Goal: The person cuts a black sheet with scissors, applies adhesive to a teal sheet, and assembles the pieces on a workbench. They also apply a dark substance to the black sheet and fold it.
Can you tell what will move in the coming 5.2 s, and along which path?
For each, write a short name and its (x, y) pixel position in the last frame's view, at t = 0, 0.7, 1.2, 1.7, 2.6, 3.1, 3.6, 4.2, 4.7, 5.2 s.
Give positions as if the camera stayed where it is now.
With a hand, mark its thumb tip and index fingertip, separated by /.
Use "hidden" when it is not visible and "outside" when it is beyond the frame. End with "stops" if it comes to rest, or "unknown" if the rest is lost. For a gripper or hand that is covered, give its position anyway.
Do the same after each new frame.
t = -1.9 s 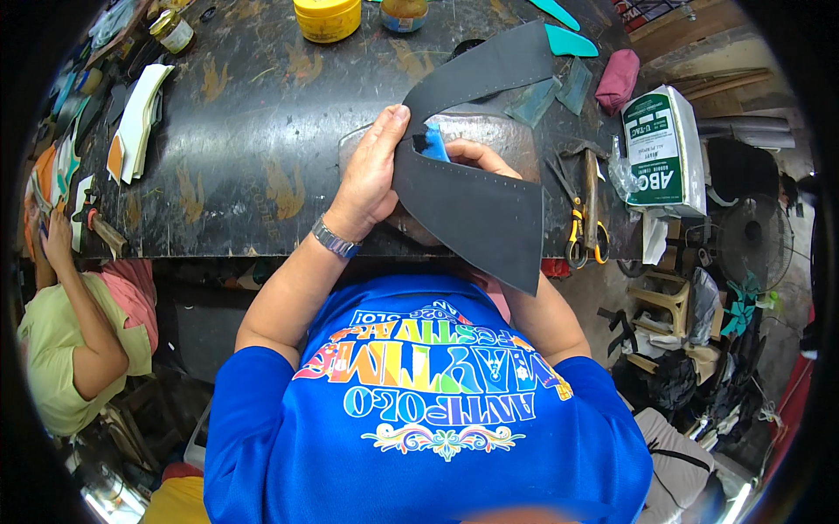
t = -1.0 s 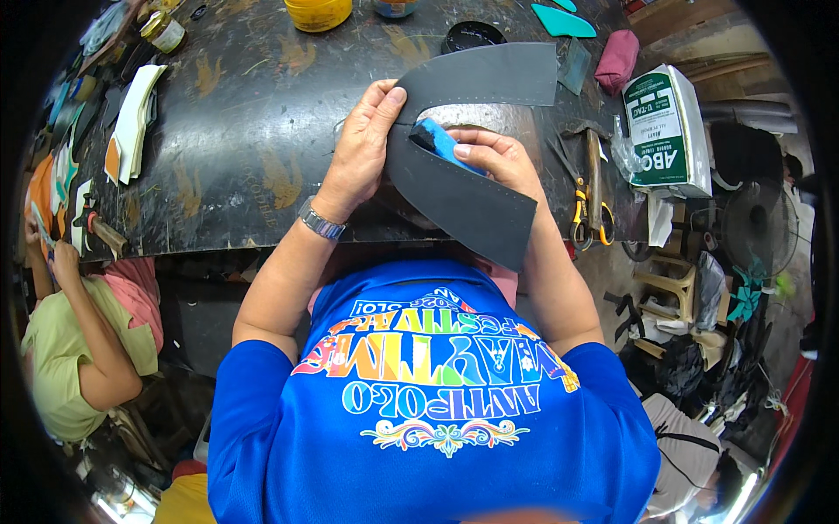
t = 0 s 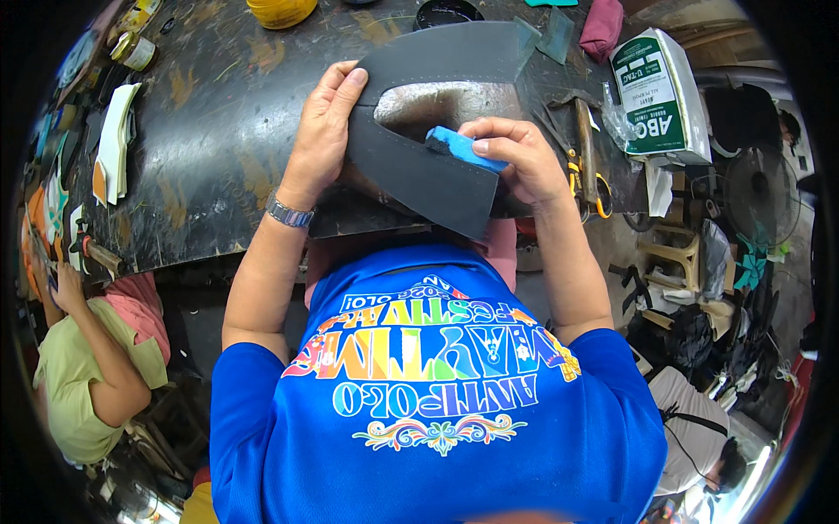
U-shaped black leather piece: (370, 140) (335, 123) (323, 127) (315, 124) (253, 95) (145, 4) hidden hidden hidden hidden
blue sponge applicator: (464, 148) (510, 137) (486, 139) (493, 175) (505, 106) (487, 114) (479, 117) (479, 115) (489, 42) (461, 33)
left hand: (358, 72)/(375, 68) (309, 64)/(323, 55) (285, 78)/(297, 69) (276, 81)/(288, 72) (228, 67)/(245, 47) unknown
right hand: (477, 149)/(458, 138) (522, 144)/(512, 126) (497, 150)/(497, 126) (503, 186)/(499, 166) (517, 116)/(517, 96) (495, 130)/(506, 101) (489, 130)/(500, 103) (488, 130)/(500, 102) (493, 56)/(507, 30) (450, 38)/(469, 7)

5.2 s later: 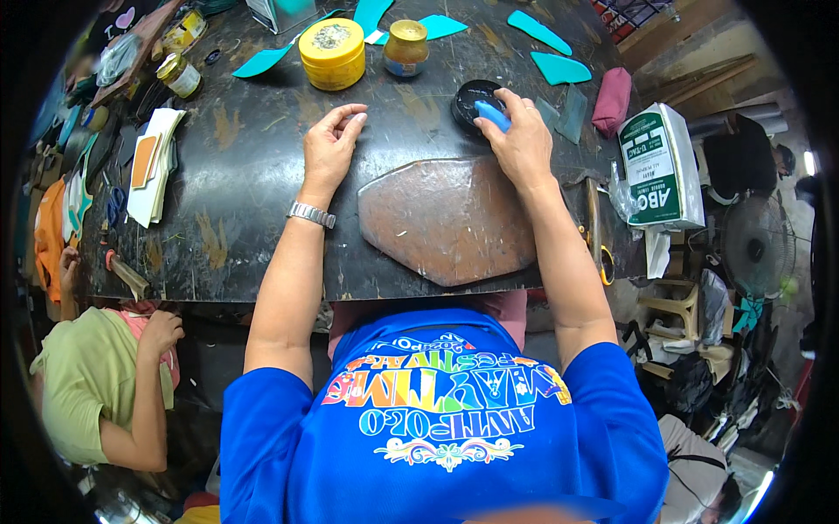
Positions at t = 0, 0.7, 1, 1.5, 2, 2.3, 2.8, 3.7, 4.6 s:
blue sponge applicator: (492, 115) (487, 110) (490, 110) (305, 63) hidden hidden hidden hidden hidden
round black bowl: (477, 105) (479, 104) (479, 104) (291, 67) (218, 34) (220, 27) (212, 38) hidden hidden
brown stone slab: (448, 220) (448, 220) (448, 220) (448, 220) (448, 220) (448, 220) (448, 220) (448, 220) (431, 207)
left hand: (363, 117)/(363, 109) (368, 117)/(368, 109) (371, 117)/(369, 110) (281, 108)/(278, 104) (280, 113)/(280, 105) (282, 116)/(281, 108) (264, 110)/(275, 103) (358, 177)/(363, 161) (381, 246)/(373, 223)
right hand: (482, 120)/(500, 90) (468, 124)/(497, 68) (475, 123)/(494, 65) (294, 88)/(293, 17) (210, 44)/(223, 4) (214, 40)/(225, 3) (211, 52)/(214, 21) (536, 214)/(539, 192) (471, 216)/(480, 175)

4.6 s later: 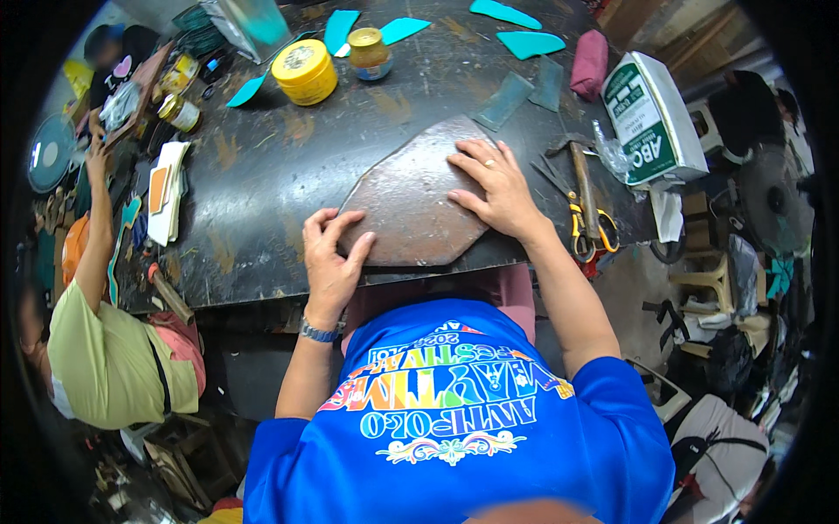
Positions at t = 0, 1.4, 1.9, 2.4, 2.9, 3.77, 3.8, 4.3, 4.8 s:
wooden-handled hammer: hidden (576, 156) (593, 154) (599, 166) stops
yellow-handled scissors: hidden (552, 174) (552, 174) (580, 207) (572, 235) (490, 283) stops
small rectangular black leather piece: hidden (438, 186) (427, 201) (425, 177) (448, 166) (470, 189) stops
left hand: (369, 237)/(357, 216) (429, 220)/(433, 214) (417, 220)/(417, 201) (411, 196)/(415, 178) (431, 178)/(445, 165) (452, 190)/(470, 179) stops
right hand: (454, 197)/(457, 157) (560, 196)/(576, 160) (615, 189)/(617, 167) (588, 244)/(603, 225) (565, 281)/(562, 259) (514, 320)/(505, 298) (514, 320)/(505, 299) (511, 323)/(516, 302) (511, 322)/(517, 302)

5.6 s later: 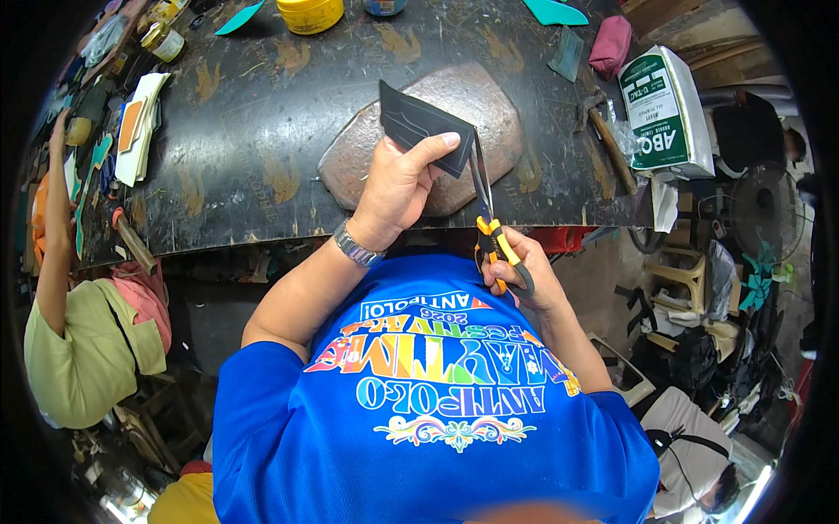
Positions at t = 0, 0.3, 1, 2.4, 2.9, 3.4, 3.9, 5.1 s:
yellow-handled scissors: (489, 224) (489, 224) (485, 222) (546, 110) (492, 139) (514, 136) (492, 232) (490, 230)
small rectangular black leather piece: (423, 127) (419, 130) (413, 129) (428, 131) (449, 152) (451, 127) (450, 129) (450, 136)
left hand: (447, 138)/(445, 119) (444, 140)/(443, 122) (445, 139)/(445, 121) (420, 140)/(425, 125) (439, 147)/(444, 142) (433, 146)/(437, 149) (427, 132)/(437, 138) (431, 138)/(434, 149)
right hand: (483, 268)/(485, 251) (482, 267)/(485, 253) (471, 264)/(486, 254) (506, 150)/(519, 126) (471, 188)/(481, 153) (490, 184)/(502, 166) (502, 273)/(498, 250) (507, 268)/(502, 249)

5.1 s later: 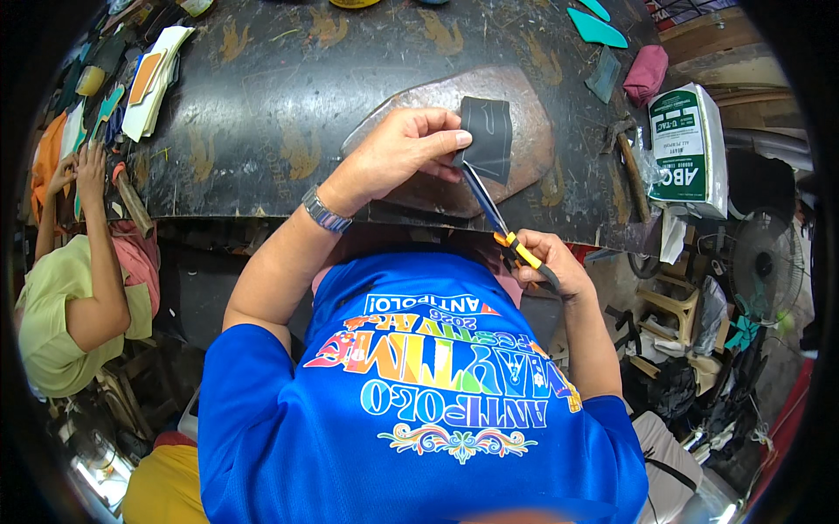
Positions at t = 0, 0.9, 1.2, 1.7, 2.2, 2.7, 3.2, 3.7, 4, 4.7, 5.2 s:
yellow-handled scissors: (505, 237) (502, 247) (502, 247) (502, 244) (523, 232) (500, 225) stops
small rectangular black leather piece: (486, 138) (492, 148) (490, 150) (481, 142) (433, 106) (432, 119) stops
left hand: (467, 136)/(466, 148) (473, 147)/(474, 156) (472, 149)/(474, 157) (462, 145)/(463, 152) (445, 131)/(440, 111) (462, 131)/(463, 119) stops
right hand: (519, 278)/(514, 258) (514, 287)/(507, 263) (515, 288)/(505, 265) (508, 285)/(513, 267) (509, 276)/(514, 255) (488, 260)/(490, 250) (484, 258)/(485, 248) stops

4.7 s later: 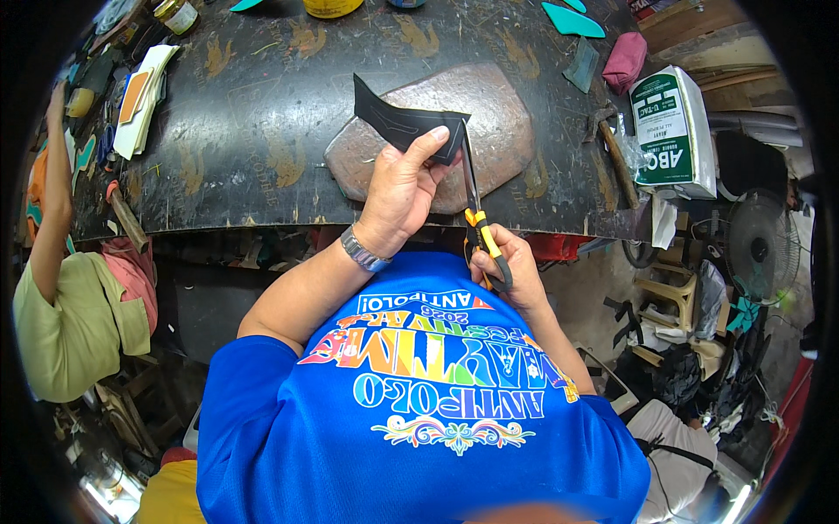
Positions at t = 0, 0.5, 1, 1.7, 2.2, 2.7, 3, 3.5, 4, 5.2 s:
yellow-handled scissors: (476, 216) (475, 215) (473, 218) (472, 217) (585, 164) (574, 156) stops
small rectangular black leather piece: (408, 123) (407, 124) (408, 125) (406, 123) (373, 112) (410, 125) (425, 127) (491, 170) (460, 207) (457, 219)
left hand: (435, 132)/(440, 121) (436, 134)/(441, 123) (435, 135)/(440, 127) (433, 136)/(439, 128) (385, 126)/(395, 131) (423, 151)/(426, 139) (442, 155)/(446, 141) (464, 256)/(475, 207) (460, 202)/(460, 174) (455, 208)/(454, 191)
right hand: (468, 254)/(476, 247) (468, 256)/(474, 247) (465, 257)/(470, 248) (458, 258)/(469, 247) (566, 196)/(586, 197) (575, 189)/(591, 169) (552, 175)/(588, 138) (499, 189)/(523, 111) (480, 200)/(500, 138) (472, 208)/(497, 147)

